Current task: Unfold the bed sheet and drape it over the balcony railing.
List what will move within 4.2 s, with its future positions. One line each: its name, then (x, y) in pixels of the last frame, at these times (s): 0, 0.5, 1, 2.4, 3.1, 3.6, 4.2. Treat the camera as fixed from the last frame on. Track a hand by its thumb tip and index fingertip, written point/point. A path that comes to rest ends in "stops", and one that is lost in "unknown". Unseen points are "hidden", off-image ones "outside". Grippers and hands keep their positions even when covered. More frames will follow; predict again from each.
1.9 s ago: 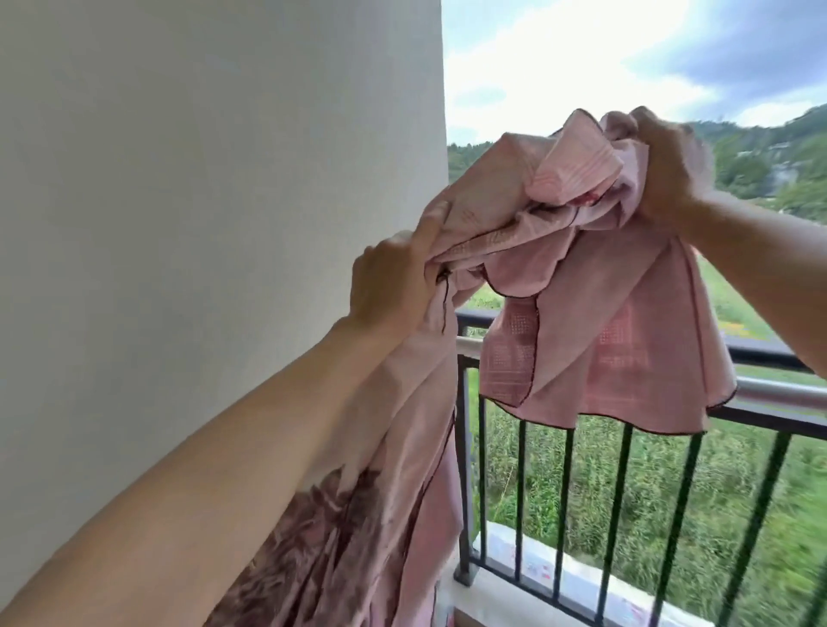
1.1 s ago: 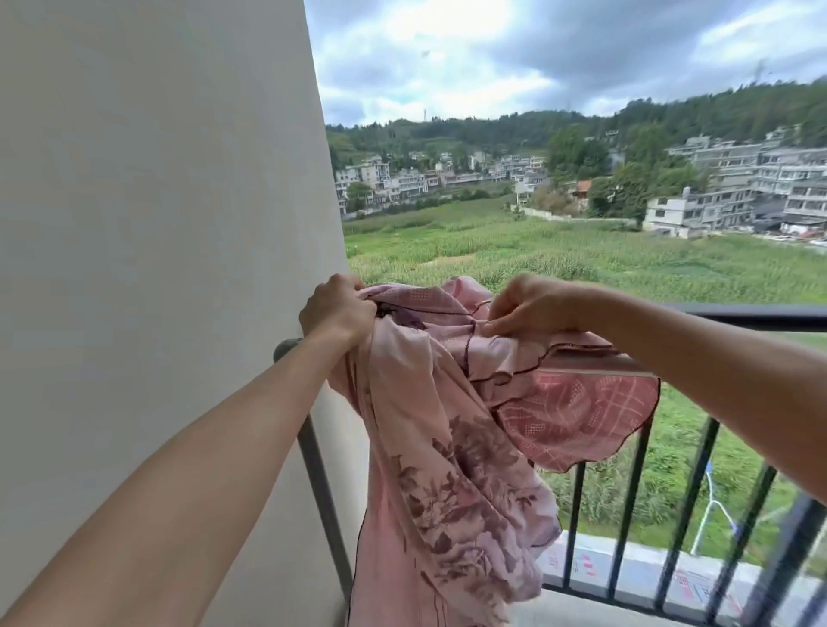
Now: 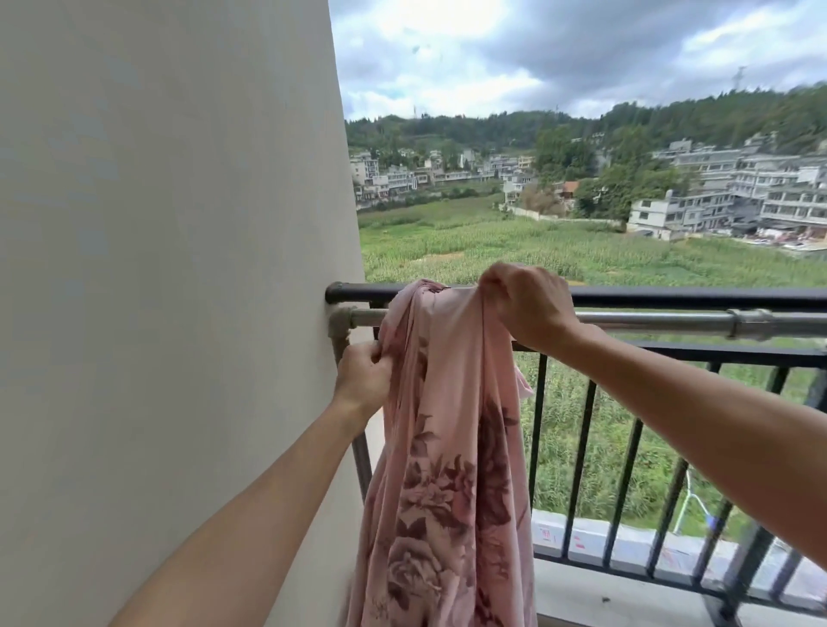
pink floral bed sheet: (450, 459) (551, 404) (569, 490) (579, 472) (590, 547) (538, 535) (600, 599)
left hand: (398, 345)/(401, 371) (407, 255)/(407, 264) (402, 336)/(378, 318) (374, 289)/(368, 293) (399, 351)/(395, 370) (314, 311)/(316, 305) (529, 350)/(511, 370)
right hand: (490, 278)/(485, 283) (682, 245)/(688, 255) (528, 347)/(531, 313) (552, 265)/(563, 271) (524, 364)/(518, 337) (565, 303)/(567, 281) (744, 402)/(783, 378)

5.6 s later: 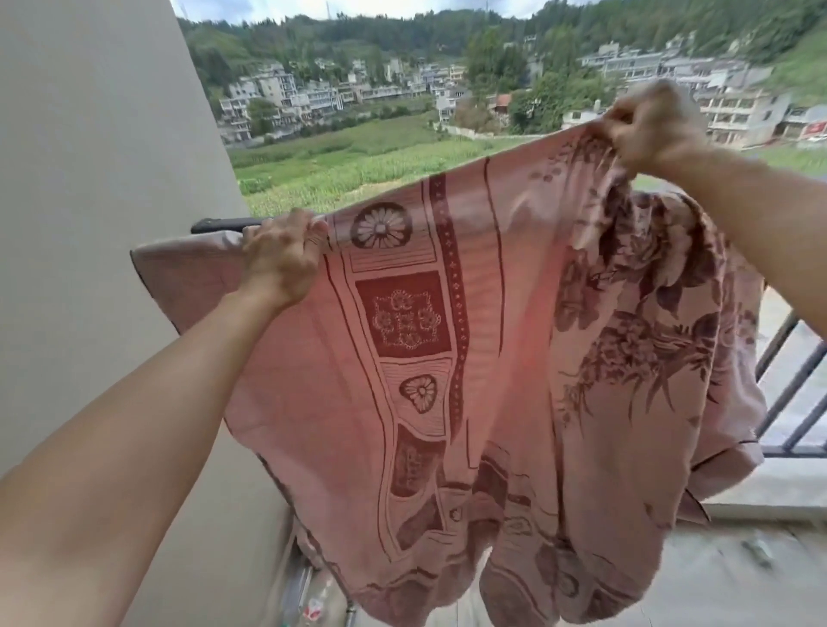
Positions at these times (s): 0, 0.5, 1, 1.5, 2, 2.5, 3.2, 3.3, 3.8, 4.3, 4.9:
pink floral bed sheet: (491, 375) (473, 391) (452, 368) (452, 401) (466, 400) (465, 391) (472, 395) (482, 396) (544, 377) (549, 404) (446, 441)
left hand: (324, 217)/(315, 222) (236, 242)/(210, 240) (202, 243)/(200, 236) (224, 224)/(219, 202) (310, 221)/(312, 205) (213, 238)/(230, 231) (355, 230)/(359, 223) (422, 229)/(422, 225) (477, 220)/(462, 218) (451, 225)/(435, 227) (105, 247)/(109, 279)
right hand: (591, 131)/(598, 143) (388, 247)/(392, 227) (437, 165)/(440, 176) (358, 239)/(367, 217) (440, 205)/(450, 206) (427, 202)/(437, 214) (518, 173)/(537, 169) (569, 177)/(596, 167) (800, 155)/(815, 166) (657, 194)/(658, 226) (319, 225)/(352, 247)

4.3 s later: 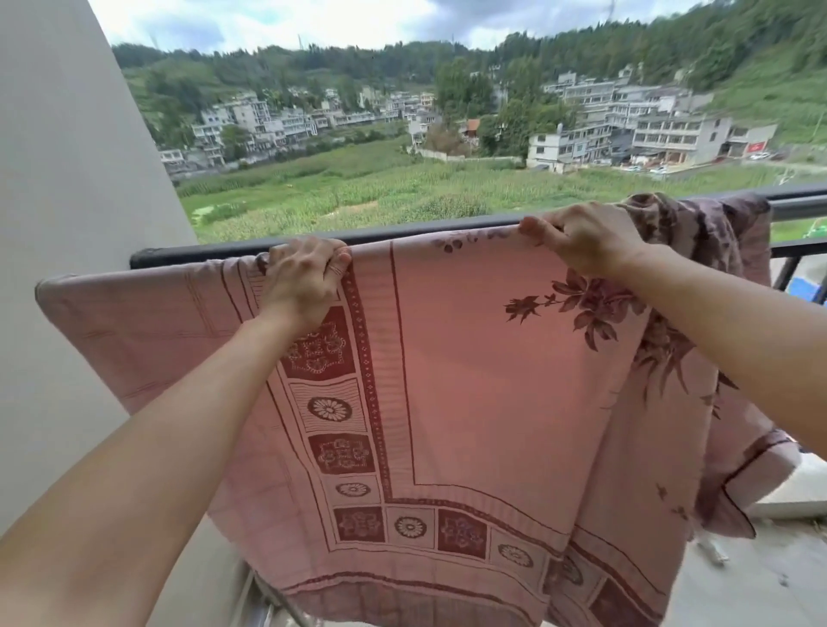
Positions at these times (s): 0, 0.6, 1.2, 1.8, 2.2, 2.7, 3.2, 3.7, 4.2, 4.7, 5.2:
pink floral bed sheet: (446, 414) (342, 455) (279, 478) (339, 460) (368, 416) (412, 415) (383, 426) (329, 423) (320, 430) (345, 369) (323, 401)
left hand: (347, 249)/(341, 251) (0, 280)/(7, 311) outside (110, 256)/(112, 245) (435, 224)/(433, 212) (472, 241)/(464, 224) (398, 272)/(389, 240) (362, 274)/(350, 246) (361, 268)/(349, 248) (568, 296)/(542, 284) (418, 226)/(416, 224)
right hand: (521, 218)/(537, 245) (209, 254)/(249, 273) (121, 280)/(166, 296) (285, 237)/(319, 244) (600, 188)/(614, 180) (594, 242)/(597, 258) (677, 249)/(693, 259) (573, 196)/(580, 206) (645, 189)/(656, 198) (667, 195)/(650, 195) (532, 204)/(526, 206)

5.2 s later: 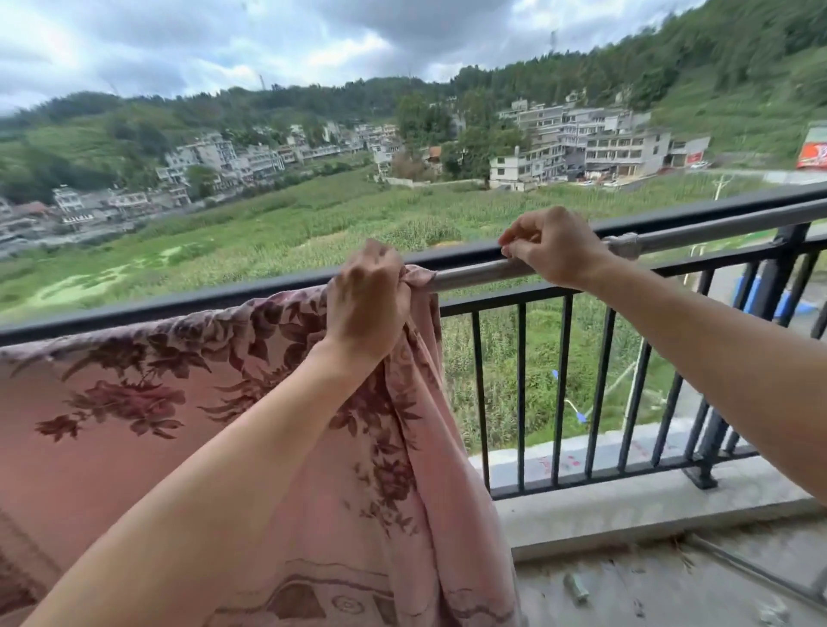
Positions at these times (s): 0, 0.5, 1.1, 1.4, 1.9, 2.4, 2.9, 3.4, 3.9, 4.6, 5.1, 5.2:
pink floral bed sheet: (310, 478) (180, 465) (118, 473) (109, 477) (114, 475) (188, 440) (253, 460) (274, 453) (364, 437) (520, 412) (520, 392) (524, 385)
left hand: (396, 279)/(394, 278) (203, 223)/(207, 215) (140, 292)/(141, 287) (138, 295)/(141, 288) (136, 288)/(142, 286) (150, 278)/(147, 295) (178, 277)/(173, 289) (258, 277)/(249, 291) (445, 246)/(428, 260) (517, 232)/(493, 232) (531, 233)/(492, 251) (536, 228)/(509, 242)
right hand: (507, 248)/(501, 249) (326, 228)/(328, 246) (228, 283)/(243, 282) (211, 304)/(222, 301) (187, 317)/(193, 312) (401, 177)/(404, 184) (449, 238)/(466, 253) (542, 210)/(564, 241) (579, 208)/(586, 226) (661, 214)/(668, 232) (784, 184)/(794, 207) (753, 178)/(759, 194)

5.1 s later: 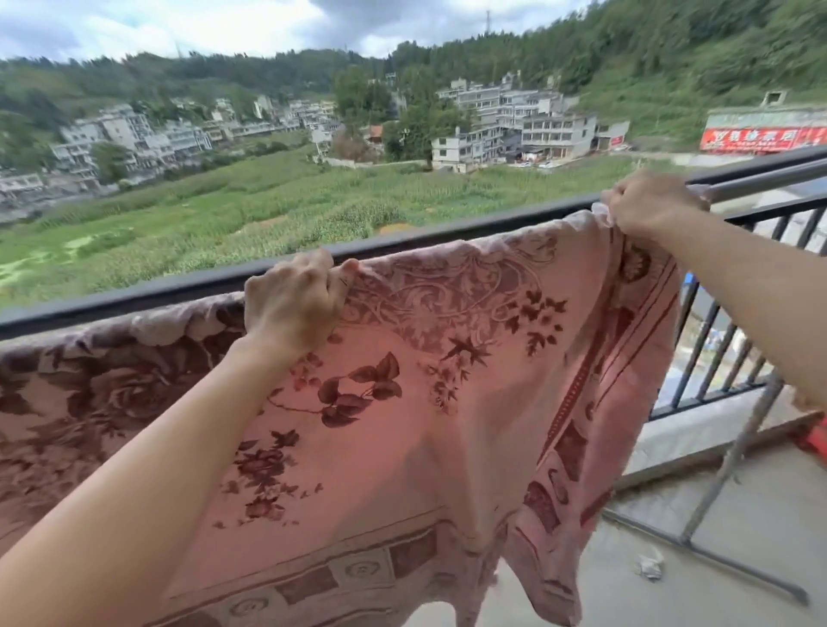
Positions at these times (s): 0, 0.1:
left hand: (348, 256)/(320, 273) (352, 250)/(335, 263)
right hand: (608, 196)/(621, 218) (576, 191)/(588, 205)

